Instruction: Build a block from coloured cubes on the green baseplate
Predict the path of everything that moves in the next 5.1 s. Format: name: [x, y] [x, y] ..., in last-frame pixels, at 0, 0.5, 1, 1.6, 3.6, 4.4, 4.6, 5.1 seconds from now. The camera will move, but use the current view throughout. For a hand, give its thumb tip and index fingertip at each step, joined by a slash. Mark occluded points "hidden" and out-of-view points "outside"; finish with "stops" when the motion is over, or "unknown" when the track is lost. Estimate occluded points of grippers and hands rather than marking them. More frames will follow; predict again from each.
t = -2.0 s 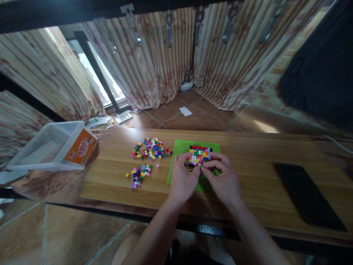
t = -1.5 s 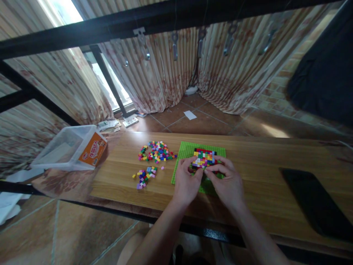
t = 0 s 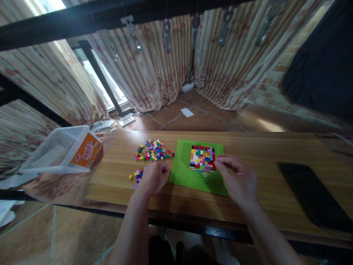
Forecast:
green baseplate with multicoloured block: [201, 166] [201, 166] [201, 166] [201, 166] [201, 166] [208, 174] [209, 174] [206, 175]
small pink cube: [164, 169] [196, 167] [199, 165] [199, 168] hidden hidden hidden hidden
left hand: [166, 173]/[168, 177] [199, 167]/[198, 170] [202, 166]/[199, 172] [203, 168]/[200, 171] [192, 170]/[194, 162] [210, 183]/[201, 161] [204, 181]/[201, 158] [192, 176]/[200, 158]
right hand: [217, 161]/[216, 162] [198, 174]/[194, 171] [200, 171]/[197, 170] [203, 170]/[199, 169] [205, 164]/[209, 166] [221, 153]/[217, 158] [225, 159]/[225, 167] [218, 163]/[219, 173]

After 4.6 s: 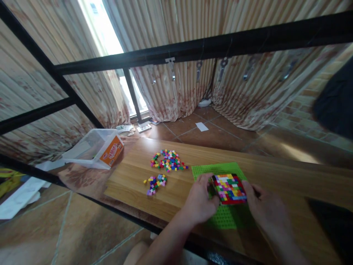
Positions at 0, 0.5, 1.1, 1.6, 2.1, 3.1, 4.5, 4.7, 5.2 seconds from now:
green baseplate with multicoloured block: [224, 194] [220, 194] [217, 191] stops
pile of loose coloured cubes: [168, 161] [168, 161] [168, 161] [164, 162] [161, 173] [160, 179] [159, 176] stops
left hand: [217, 200]/[215, 176] [205, 192]/[215, 176] [151, 169]/[148, 162] [160, 165]/[155, 158] [144, 161]/[147, 156] [150, 160]/[158, 158] [156, 165]/[159, 162] [158, 166]/[161, 162] [159, 169]/[165, 168]
right hand: [242, 182]/[242, 191] [234, 184]/[234, 195] [179, 159]/[182, 154] [165, 159]/[166, 156] [158, 147]/[158, 148] [169, 160]/[167, 160] [173, 183]/[171, 183] [173, 183]/[171, 184] [171, 182]/[168, 182]

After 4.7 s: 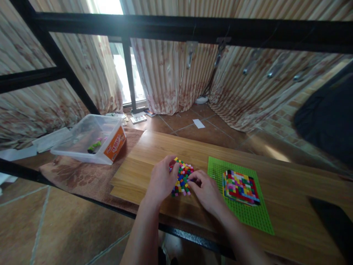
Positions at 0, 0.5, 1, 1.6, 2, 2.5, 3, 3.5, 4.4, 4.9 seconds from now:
small lilac cube: hidden hidden hidden [196, 173] [219, 174] [241, 171] [233, 170] stops
left hand: [177, 163]/[179, 159] [178, 167]/[182, 166] [178, 168]/[181, 167] [198, 173]/[198, 176] [219, 173]/[217, 178] [224, 177]/[224, 175] [226, 180]/[228, 173] [228, 182]/[228, 171] [228, 182]/[228, 170] [227, 180]/[224, 171]
right hand: [190, 182]/[188, 182] [188, 181]/[185, 181] [186, 183]/[184, 181] [195, 178]/[194, 178] [220, 177]/[218, 174] [242, 172]/[239, 171] [237, 170]/[232, 170] [235, 169]/[230, 169] [235, 170]/[228, 170] [237, 171]/[230, 167]

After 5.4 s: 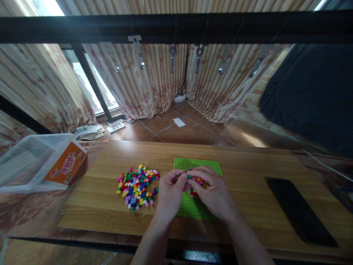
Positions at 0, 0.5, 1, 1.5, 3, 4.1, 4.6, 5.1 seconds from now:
small green cube: [189, 177] [198, 171] [192, 170] [192, 170] hidden hidden hidden hidden
small light purple cube: hidden hidden hidden hidden hidden [158, 184] [199, 166] [199, 164]
left hand: [191, 174]/[188, 175] [184, 177]/[185, 172] [190, 181]/[192, 170] [191, 183]/[192, 170] [185, 180]/[190, 173] [106, 171]/[108, 167] [133, 167]/[132, 164] [168, 173]/[165, 169]
right hand: [190, 179]/[186, 177] [200, 171]/[197, 170] [195, 171]/[194, 170] [194, 171]/[193, 168] [197, 167]/[198, 167] [161, 183]/[160, 181] [201, 167]/[199, 167] [200, 166]/[197, 165]

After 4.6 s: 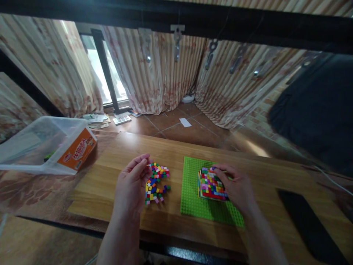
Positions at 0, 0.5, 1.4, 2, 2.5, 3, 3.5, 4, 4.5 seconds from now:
small light purple cube: [212, 169] [216, 166] [219, 167] [208, 169] [208, 168] hidden hidden hidden hidden
small pink cube: hidden hidden hidden hidden hidden [193, 173] [204, 174] [212, 170] [210, 170]
left hand: [151, 160]/[149, 157] [187, 171]/[183, 167] [190, 168]/[188, 171] [188, 168]/[186, 170] [189, 170]/[186, 172] [196, 173]/[193, 172] [205, 176]/[200, 175] [199, 175]/[195, 175] [196, 175]/[194, 175]
right hand: [216, 169]/[212, 169] [218, 168]/[214, 167] [221, 168]/[218, 167] [211, 169]/[205, 170] [210, 169]/[205, 170] [214, 170]/[209, 168] [207, 175]/[203, 175] [214, 169]/[210, 172] [211, 170]/[208, 172]

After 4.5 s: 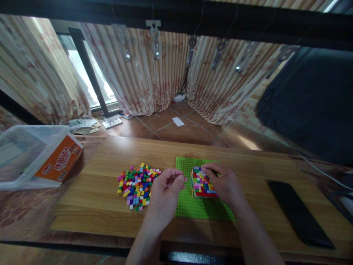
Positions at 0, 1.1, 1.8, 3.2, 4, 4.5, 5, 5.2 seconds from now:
small dark green cube: hidden [157, 195] [157, 195] [211, 171] [205, 171] [202, 170] stops
left hand: [187, 176]/[186, 176] [129, 165]/[126, 166] [142, 167]/[141, 170] [183, 175]/[182, 185] [178, 175]/[179, 184] [181, 178]/[183, 183] stops
right hand: [203, 168]/[200, 171] [161, 201]/[157, 204] [160, 198]/[155, 199] [213, 174]/[209, 173] [207, 174]/[204, 174] [205, 173]/[201, 174] [203, 172]/[199, 173] [203, 172]/[200, 171]

